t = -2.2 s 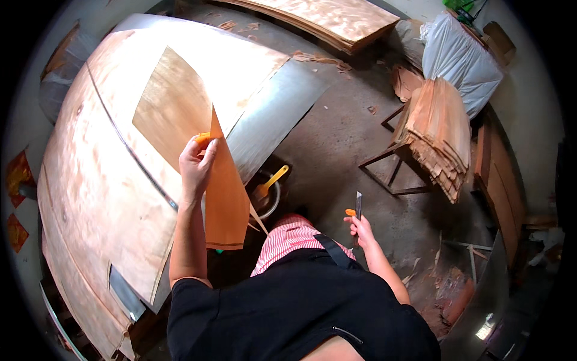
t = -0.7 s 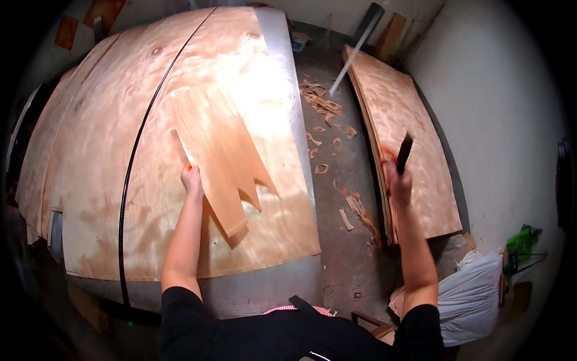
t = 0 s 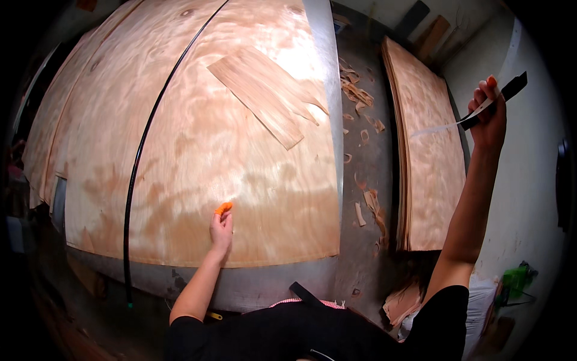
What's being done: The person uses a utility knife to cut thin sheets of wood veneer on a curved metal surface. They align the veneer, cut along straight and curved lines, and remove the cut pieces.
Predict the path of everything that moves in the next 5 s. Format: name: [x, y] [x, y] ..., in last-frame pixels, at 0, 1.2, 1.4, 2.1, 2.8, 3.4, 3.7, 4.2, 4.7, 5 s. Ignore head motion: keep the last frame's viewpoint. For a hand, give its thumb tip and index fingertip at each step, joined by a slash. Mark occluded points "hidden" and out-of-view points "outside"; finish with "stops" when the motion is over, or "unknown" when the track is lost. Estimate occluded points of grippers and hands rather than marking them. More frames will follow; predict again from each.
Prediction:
black utility knife: [492, 102] [269, 247] [257, 241] [254, 239] [251, 234] [255, 233] [255, 236] [259, 235] [279, 218] [250, 233]
white tape strip: [446, 126] [261, 249] [255, 244] [251, 242] [254, 245] [257, 244] [257, 245] [259, 243] [280, 228] [259, 249]
left hand: [230, 215]/[227, 205] [266, 269]/[248, 257] [266, 268]/[248, 257] [265, 262]/[250, 254] [257, 255]/[253, 257] [258, 254]/[253, 255] [258, 253]/[253, 255] [275, 264]/[258, 251] [278, 262]/[261, 249] [218, 257]/[196, 253]
right hand: [497, 90]/[489, 76] [276, 256]/[272, 249] [262, 250]/[264, 247] [263, 248]/[266, 243] [258, 245]/[261, 242] [261, 245]/[263, 241] [262, 246]/[265, 243] [264, 246]/[266, 242] [285, 231]/[287, 230] [251, 247]/[257, 247]

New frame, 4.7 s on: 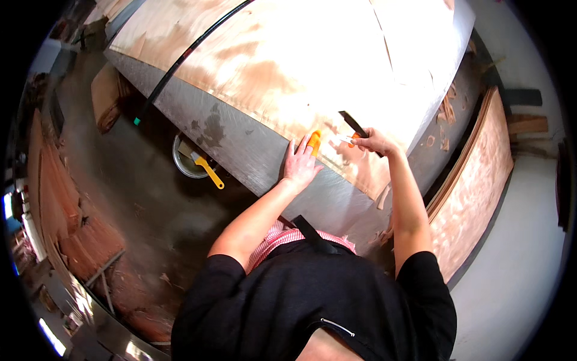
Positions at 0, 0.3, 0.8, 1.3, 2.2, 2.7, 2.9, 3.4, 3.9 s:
black utility knife: [355, 127] [321, 121] [276, 102] [273, 103] [280, 106] [347, 147] [343, 197] [303, 248] [226, 205]
white tape strip: [346, 139] [313, 143] [284, 132] [274, 121] [278, 117] [332, 152] [331, 188] [297, 237] [214, 196]
left hand: [322, 167]/[316, 144] [271, 122]/[254, 103] [276, 136]/[264, 113] [271, 143]/[263, 120] [277, 138]/[266, 113] [275, 136]/[269, 117] [259, 172]/[260, 155] [220, 240]/[225, 229] [145, 199]/[147, 188]
right hand: [352, 143]/[354, 144] [311, 133]/[316, 138] [274, 118]/[278, 121] [272, 118]/[277, 120] [290, 119]/[293, 120] [337, 148]/[341, 157] [335, 195]/[330, 198] [300, 241]/[294, 241] [218, 201]/[218, 203]

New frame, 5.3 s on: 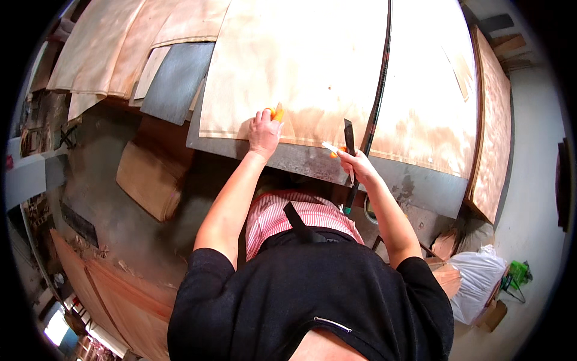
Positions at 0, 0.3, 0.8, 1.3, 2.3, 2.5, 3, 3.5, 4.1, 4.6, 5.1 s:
black utility knife: [350, 146] [317, 114] [298, 102] [309, 95] [298, 178] [316, 170] [303, 126] [298, 135] [326, 111] [307, 110] [306, 112]
white tape strip: [331, 148] [299, 117] [285, 98] [322, 100] [303, 183] [309, 178] [293, 138] [302, 146] [330, 118] [294, 119] [291, 108]
left hand: [282, 126]/[275, 126] [280, 128]/[272, 127] [282, 126]/[278, 112] [280, 123]/[280, 108] [283, 142]/[273, 118] [288, 160]/[278, 133] [294, 162]/[283, 136] [307, 166]/[294, 138] [309, 165]/[298, 137] [296, 158]/[282, 135] [307, 148]/[292, 120]
right hand: [339, 151]/[341, 158] [306, 121]/[305, 126] [289, 111]/[293, 115] [318, 105]/[321, 106] [310, 179]/[313, 178] [318, 178]/[319, 179] [299, 140]/[300, 144] [302, 143]/[310, 149] [332, 122]/[333, 123] [304, 124]/[306, 126] [304, 125]/[308, 126]

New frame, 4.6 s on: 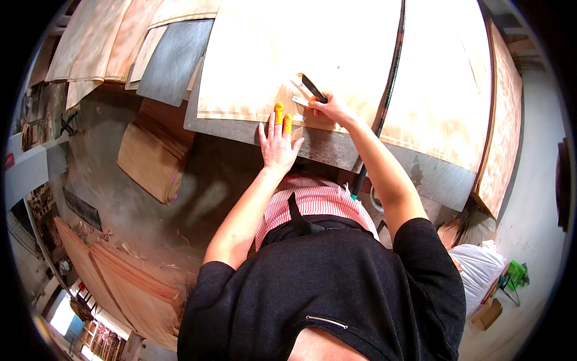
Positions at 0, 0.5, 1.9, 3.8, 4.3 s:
black utility knife: [315, 90] [313, 92] [297, 83] [336, 166] [303, 179]
white tape strip: [300, 99] [297, 88] [310, 85] hidden hidden
small pointed veneer offcut: [297, 137] [297, 137] [297, 137] [281, 156] [279, 182]
left hand: [301, 140]/[286, 115] [313, 130]/[297, 100] [287, 137]/[268, 111] [257, 136]/[260, 139] [272, 158]/[280, 159]
right hand: [310, 104]/[312, 106] [311, 106]/[315, 106] [308, 90]/[312, 90] [327, 175]/[321, 168] [292, 188]/[291, 188]

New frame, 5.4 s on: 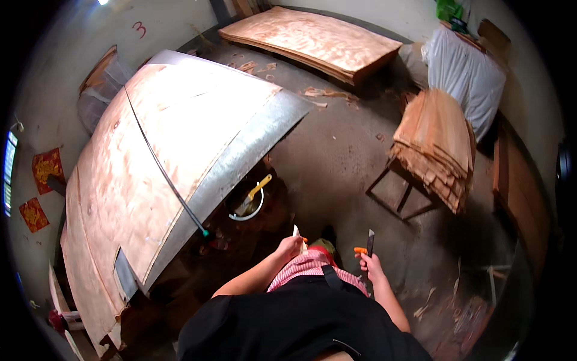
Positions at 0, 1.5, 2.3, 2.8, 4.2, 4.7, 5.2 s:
black utility knife: [370, 245] [339, 68] [301, 44] [244, 44] [183, 57] [185, 53] [191, 52]
small pointed veneer offcut: [298, 236] [317, 70] hidden hidden hidden hidden hidden
large veneer sheet: [162, 149] [162, 149] [162, 149] [162, 149] [147, 83] [149, 73] [155, 58]
left hand: [301, 238]/[305, 241] [306, 87]/[305, 92] [266, 56]/[266, 60] [211, 72]/[208, 74] [179, 69]/[171, 72] [188, 70]/[182, 73] [189, 81]/[194, 84]
right hand: [362, 254]/[358, 251] [341, 70]/[338, 71] [303, 46]/[300, 48] [248, 44]/[247, 46] [185, 55]/[186, 56] [188, 51]/[188, 53] [193, 50]/[194, 51]

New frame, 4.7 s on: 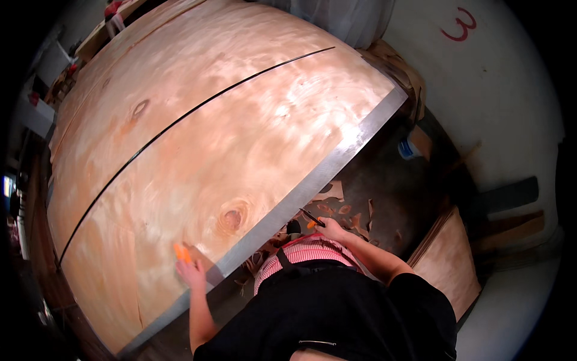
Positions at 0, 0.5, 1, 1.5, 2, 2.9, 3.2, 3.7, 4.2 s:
black utility knife: [313, 218] [309, 237] [305, 222] [289, 215] [263, 196] [258, 206] [237, 229] [261, 202] [230, 215]
notched veneer patch sheet: [122, 266] [122, 266] [125, 270] [172, 219] [180, 216] [205, 225] stops
large veneer sheet: [198, 149] [170, 198] stops
left hand: [196, 264]/[182, 255] [168, 268]/[162, 278] [141, 269]/[130, 277] [204, 244]/[189, 233] [201, 234]/[200, 224] [225, 238]/[211, 229] [217, 234]/[203, 226] [229, 229]/[204, 228] [230, 229]/[205, 227]
right hand: [316, 227]/[313, 226] [312, 246]/[310, 246] [308, 231]/[306, 230] [292, 224]/[290, 223] [261, 205]/[259, 204] [266, 214]/[265, 209] [252, 233]/[248, 228] [272, 190]/[269, 196] [238, 200]/[238, 203]

